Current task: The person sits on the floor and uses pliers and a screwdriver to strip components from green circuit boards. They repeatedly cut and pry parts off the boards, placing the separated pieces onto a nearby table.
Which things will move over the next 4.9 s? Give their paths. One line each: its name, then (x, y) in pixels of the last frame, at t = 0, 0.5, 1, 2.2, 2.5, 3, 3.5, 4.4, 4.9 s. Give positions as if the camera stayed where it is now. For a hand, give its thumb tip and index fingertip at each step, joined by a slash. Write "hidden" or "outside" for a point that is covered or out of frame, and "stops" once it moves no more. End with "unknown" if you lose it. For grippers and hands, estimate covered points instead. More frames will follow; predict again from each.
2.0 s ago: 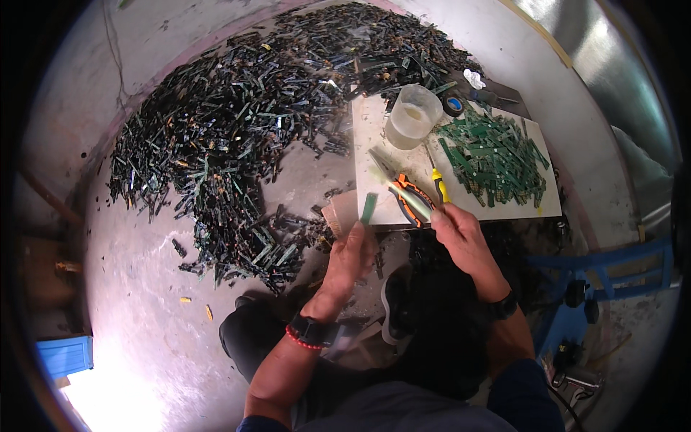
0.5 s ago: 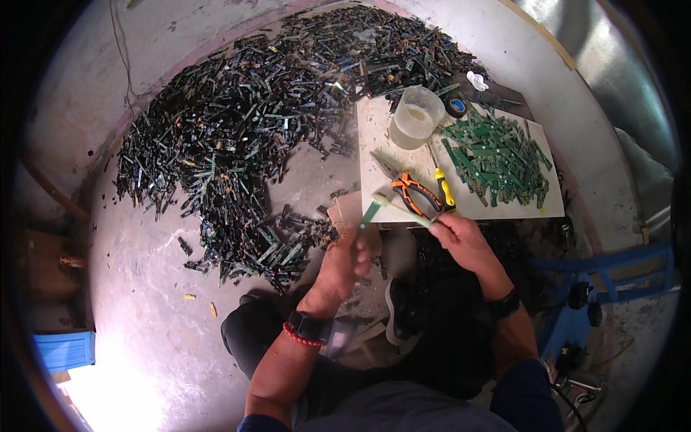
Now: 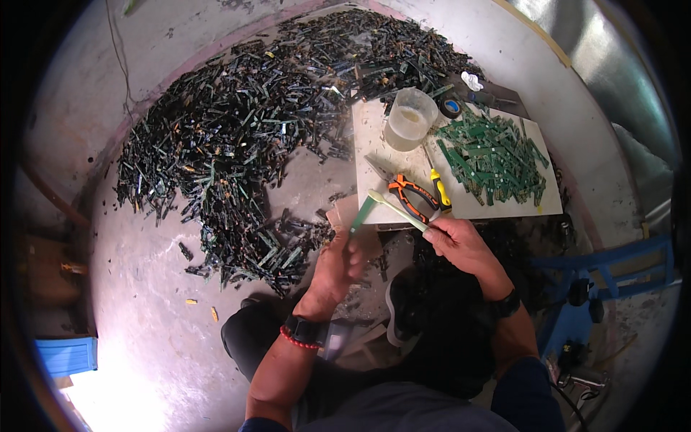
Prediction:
pale green toothbrush: (403, 213) (400, 219) (407, 210) (413, 198) (403, 175) (342, 208) (371, 184) (409, 180) (400, 205)
green circuit board strip: (362, 215) (362, 218) (366, 213) (367, 212) (360, 212) (342, 208) (360, 215) (372, 214) (357, 211)
left hand: (343, 228)/(350, 249) (342, 229)/(350, 248) (344, 228)/(351, 248) (346, 231)/(352, 250) (344, 230)/(348, 251) (342, 230)/(362, 241) (336, 228)/(360, 260) (347, 228)/(355, 250) (334, 226)/(346, 249)
right hand: (426, 232)/(434, 241) (428, 233)/(433, 243) (433, 225)/(440, 236) (433, 216)/(444, 223) (427, 208)/(429, 214) (353, 238)/(348, 234) (391, 217)/(384, 213) (420, 201)/(421, 206) (422, 227)/(433, 232)

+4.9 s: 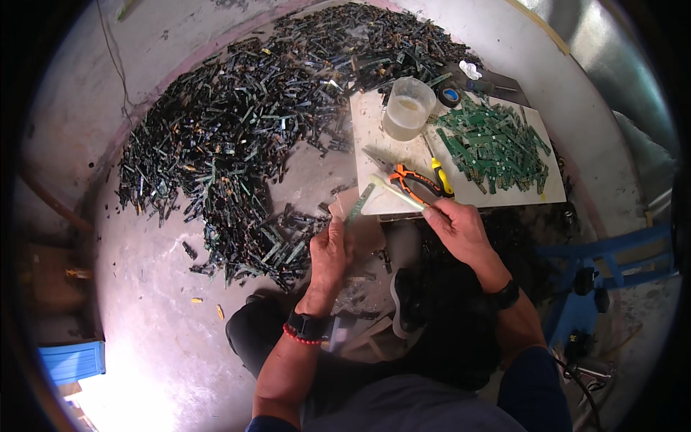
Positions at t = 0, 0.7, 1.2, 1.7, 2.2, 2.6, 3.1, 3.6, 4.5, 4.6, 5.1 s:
pale green toothbrush: (403, 195) (388, 218) (397, 202) (408, 196) (408, 199) (407, 193) (427, 156) (430, 112) (420, 108) stops
green circuit board strip: (360, 203) (360, 202) (358, 212) (362, 207) (367, 206) (365, 204) (364, 202) (361, 207) (385, 229) (406, 203) hidden
left hand: (336, 218)/(350, 241) (336, 217)/(349, 239) (336, 220)/(351, 241) (339, 218)/(349, 237) (353, 224)/(355, 242) (352, 224)/(356, 242) (353, 224)/(357, 242) (346, 227)/(352, 243) (367, 239)/(370, 257) (361, 235)/(367, 256) (367, 246)/(366, 266)
right hand: (425, 217)/(436, 222) (421, 221)/(436, 228) (423, 216)/(436, 223) (431, 212)/(439, 222) (432, 213)/(439, 226) (433, 208)/(444, 222) (453, 179)/(450, 184) (459, 128)/(453, 120) (402, 199)/(406, 209) (434, 179)/(433, 187) (531, 159)/(528, 155)

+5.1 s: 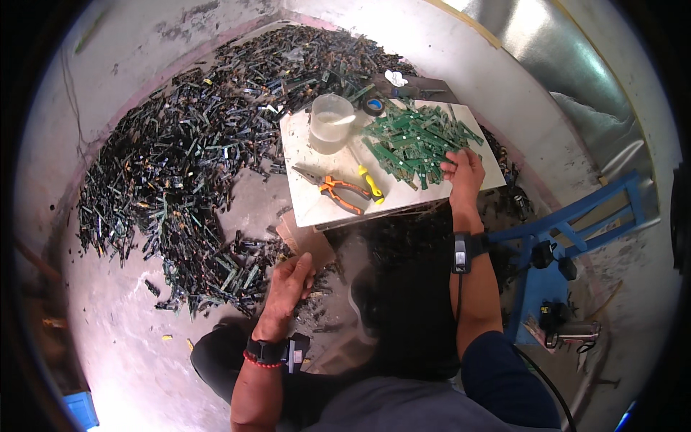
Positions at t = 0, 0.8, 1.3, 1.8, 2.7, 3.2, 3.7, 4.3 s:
black circuit board strip: hidden hidden hidden hidden (268, 279) (289, 293) (324, 324) (322, 325)
left hand: (309, 257)/(312, 276) (363, 315)/(349, 320) (339, 314)/(332, 315) (321, 328)/(318, 322) (342, 332)/(335, 338) (321, 319)/(311, 325) (296, 317)/(314, 332) (310, 316)/(333, 327)
right hand: (461, 151)/(459, 148) (298, 270)/(297, 270) (277, 276)/(274, 270) (271, 277)/(265, 268) (261, 277)/(263, 276) (308, 287)/(303, 277) (327, 296)/(322, 303) (315, 310)/(314, 309)

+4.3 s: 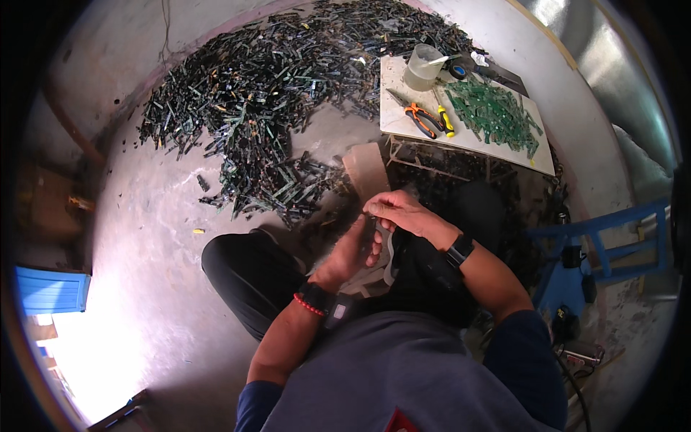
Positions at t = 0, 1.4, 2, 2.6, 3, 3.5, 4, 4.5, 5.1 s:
black circuit board strip: (369, 229) (358, 230) (346, 218) (343, 222) (335, 224) (341, 220) (345, 223) stops
orange and black pliers: (411, 109) (411, 109) (411, 109) (413, 110) (413, 113) (376, 238) (369, 244) (374, 239) (376, 238)
left hand: (361, 217)/(379, 234) (346, 211)/(364, 233) (336, 208)/(352, 231) (333, 211)/(349, 234) (323, 210)/(342, 232) (329, 207)/(347, 232) (334, 208)/(351, 232) stops
right hand: (370, 208)/(367, 213) (361, 213)/(353, 207) (424, 158)/(417, 157) (418, 132)/(430, 111) (424, 128)/(423, 124) (393, 262)/(374, 255) (387, 264)/(370, 262) (391, 254)/(374, 259) (392, 250)/(376, 259)

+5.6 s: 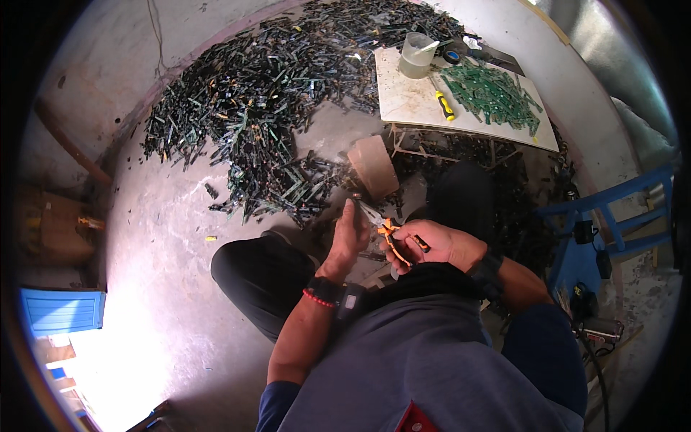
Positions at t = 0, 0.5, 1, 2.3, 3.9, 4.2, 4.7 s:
black circuit board strip: (357, 213) (357, 214) (355, 215) (343, 210) (342, 214) (354, 212) (354, 216)
orange and black pliers: (385, 227) (385, 229) (392, 214) (369, 228) (363, 239) (392, 207) (376, 245)
left hand: (347, 202)/(362, 225) (345, 202)/(359, 231) (345, 204)/(358, 228) (331, 198)/(348, 223) (328, 197)/(353, 214) (345, 203)/(355, 230) (344, 210)/(357, 234)
right hand: (397, 235)/(383, 249) (386, 242)/(386, 248) (404, 221)/(407, 213) (371, 239)/(371, 248) (367, 261)/(363, 261) (404, 217)/(407, 202) (386, 256)/(383, 245)

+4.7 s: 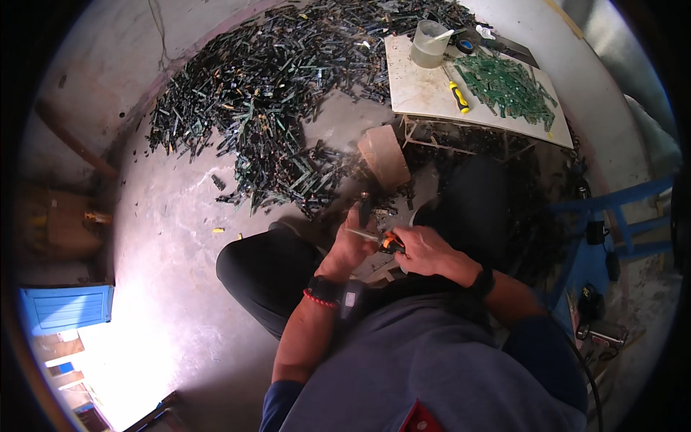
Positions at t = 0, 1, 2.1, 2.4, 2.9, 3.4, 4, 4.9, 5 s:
orange and black pliers: (387, 242) (393, 233) (406, 230) (404, 230) (399, 221) (389, 221) (401, 232) (385, 227) (384, 227)
left hand: (354, 204)/(367, 228) (357, 200)/(370, 227) (376, 225)/(372, 217) (376, 225)/(371, 215) (364, 213)/(366, 226) (349, 201)/(362, 227) (348, 201)/(362, 221) (353, 200)/(368, 213) (354, 199)/(369, 213)
right hand: (397, 252)/(394, 241) (397, 247)/(387, 259) (411, 239)/(403, 257) (409, 238)/(403, 253) (411, 238)/(415, 237) (399, 235)/(398, 227) (407, 251)/(398, 254) (392, 241)/(380, 253) (389, 241)/(379, 253)

